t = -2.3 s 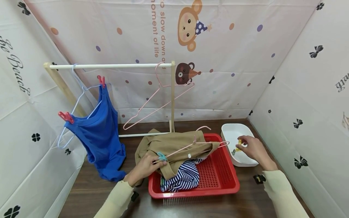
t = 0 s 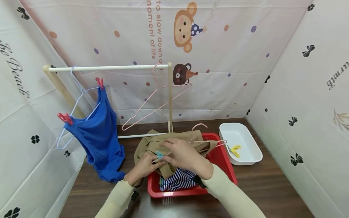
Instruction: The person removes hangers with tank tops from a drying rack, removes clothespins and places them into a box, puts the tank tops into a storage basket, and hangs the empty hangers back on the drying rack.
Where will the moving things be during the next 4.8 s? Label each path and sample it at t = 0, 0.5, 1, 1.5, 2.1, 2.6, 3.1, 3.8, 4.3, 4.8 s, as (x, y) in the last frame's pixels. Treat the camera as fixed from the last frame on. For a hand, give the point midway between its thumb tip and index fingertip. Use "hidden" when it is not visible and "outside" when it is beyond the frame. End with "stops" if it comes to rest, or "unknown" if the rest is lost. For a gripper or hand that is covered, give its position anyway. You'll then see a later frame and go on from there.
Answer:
teal clothespin: (160, 156) (160, 156) (158, 155) (162, 147) (190, 135) (224, 132) (243, 138) (235, 156) hidden hidden
pink hanger: (193, 142) (193, 143) (193, 143) (193, 143) (186, 146) (192, 144) stops
khaki tank top: (158, 145) (157, 144) (156, 144) (154, 145) (169, 149) stops
right hand: (161, 153) (156, 157) (158, 159) (157, 149) (188, 137) (224, 134) (243, 140) (242, 150) (232, 140) (217, 143)

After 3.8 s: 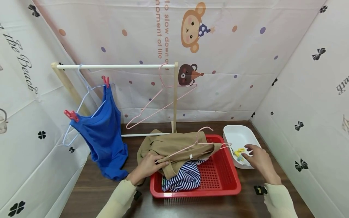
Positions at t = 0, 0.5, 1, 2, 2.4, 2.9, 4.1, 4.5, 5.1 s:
right hand: (247, 153) (237, 143) (222, 145) (218, 146) (221, 146) (224, 144) (232, 142) stops

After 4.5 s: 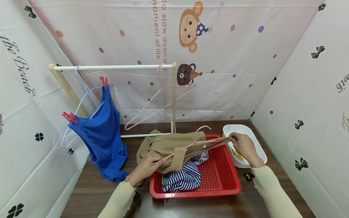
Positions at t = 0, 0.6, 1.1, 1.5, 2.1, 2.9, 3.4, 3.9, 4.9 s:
left hand: (163, 166) (162, 166) (161, 165) (162, 165) (161, 165) (161, 165) (163, 164) (166, 163) (181, 152)
right hand: (233, 139) (233, 139) (232, 141) (232, 143) (230, 143) (227, 139) (225, 142) (222, 145) (223, 146)

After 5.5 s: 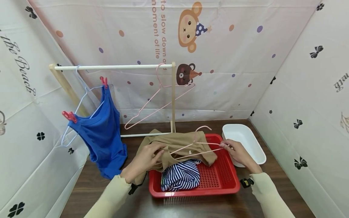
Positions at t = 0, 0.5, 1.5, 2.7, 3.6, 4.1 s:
pink hanger: (195, 145) (196, 146) (196, 146) (191, 147) (185, 147) (176, 140)
left hand: (166, 151) (155, 155) (142, 166) (155, 162) (152, 162) (143, 159)
right hand: (222, 147) (223, 147) (223, 147) (219, 149) (223, 153) (225, 154)

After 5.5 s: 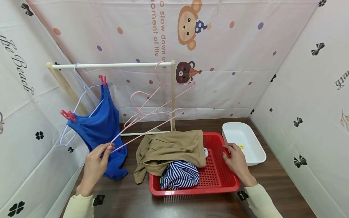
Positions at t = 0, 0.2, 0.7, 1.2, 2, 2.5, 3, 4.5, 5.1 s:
pink hanger: (142, 120) (138, 119) (132, 121) (133, 120) (145, 103) (152, 93) (157, 88) (163, 90) (163, 90)
left hand: (111, 147) (107, 148) (100, 150) (102, 149) (114, 132) (121, 121) (127, 113) (148, 148) (152, 152)

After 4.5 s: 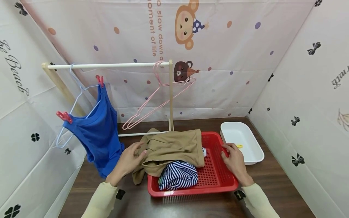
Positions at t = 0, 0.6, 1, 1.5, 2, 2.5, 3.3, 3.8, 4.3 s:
khaki tank top: (170, 149) (170, 149) (172, 149) (174, 153) (173, 153) (173, 153) (177, 152) stops
left hand: (147, 149) (150, 153) (158, 150) (163, 154) (149, 145) (149, 148) (156, 138) (170, 154) (151, 140)

